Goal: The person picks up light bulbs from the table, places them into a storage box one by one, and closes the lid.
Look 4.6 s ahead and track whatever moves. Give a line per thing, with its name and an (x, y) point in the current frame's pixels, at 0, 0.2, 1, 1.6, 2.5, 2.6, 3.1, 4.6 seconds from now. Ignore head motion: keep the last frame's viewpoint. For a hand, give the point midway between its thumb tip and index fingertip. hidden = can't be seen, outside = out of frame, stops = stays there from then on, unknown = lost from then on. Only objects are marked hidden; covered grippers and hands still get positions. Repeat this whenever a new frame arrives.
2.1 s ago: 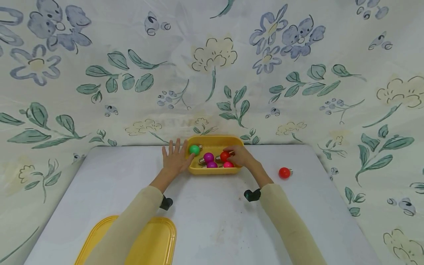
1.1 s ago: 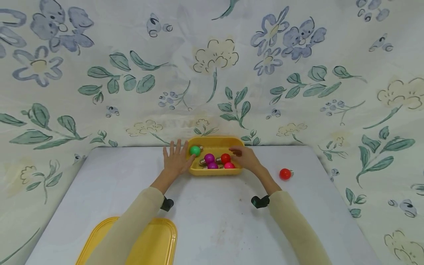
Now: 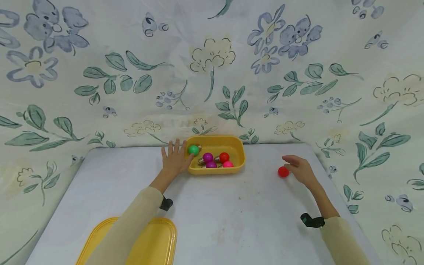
red light bulb: (284, 172) (284, 172) (283, 173) (280, 171) (272, 160) (268, 156) (251, 146) (223, 146)
right hand: (272, 160) (277, 164) (275, 170) (273, 171) (264, 160) (261, 158) (244, 147) (215, 145)

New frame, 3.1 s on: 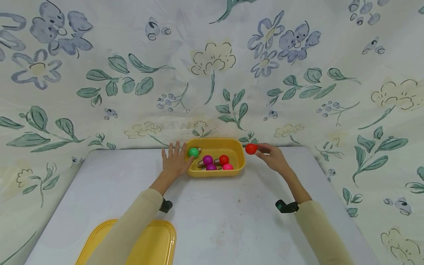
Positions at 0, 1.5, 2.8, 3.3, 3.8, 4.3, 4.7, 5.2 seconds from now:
red light bulb: (251, 149) (222, 148) (220, 151) stops
right hand: (244, 149) (215, 147) (213, 149) (212, 150) (212, 149) (214, 147) (216, 147) (217, 152)

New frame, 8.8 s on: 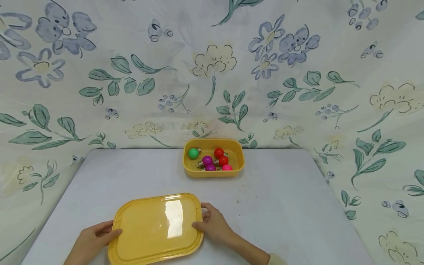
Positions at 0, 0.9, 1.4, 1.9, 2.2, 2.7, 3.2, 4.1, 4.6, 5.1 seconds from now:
yellow plastic lid: (156, 229) (185, 205) (197, 189) (201, 180) (203, 177) (205, 174) (206, 172) (205, 171) stops
right hand: (185, 213) (206, 189) (216, 178) (222, 175) (224, 173) (225, 172) (226, 171) (223, 173) (225, 171) (226, 165)

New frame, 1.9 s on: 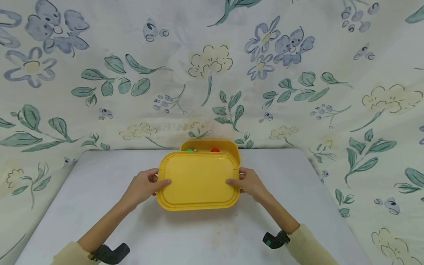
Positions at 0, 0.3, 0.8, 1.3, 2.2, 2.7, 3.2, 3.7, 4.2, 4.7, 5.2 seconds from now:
yellow plastic lid: (198, 181) (200, 178) (201, 175) (203, 173) (202, 171) (203, 170) (204, 169) (204, 169) (206, 168) stops
left hand: (159, 178) (158, 180) (157, 179) (158, 179) (163, 173) (160, 169) (158, 167) (159, 166) (163, 167) (162, 163) (161, 162)
right hand: (218, 176) (221, 174) (221, 172) (223, 172) (220, 173) (222, 172) (223, 166) (226, 164) (231, 161) stops

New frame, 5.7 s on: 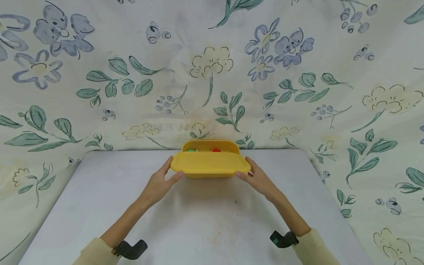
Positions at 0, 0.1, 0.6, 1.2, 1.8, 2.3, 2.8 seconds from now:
left hand: (166, 162) (168, 163) (172, 164) (175, 161) stops

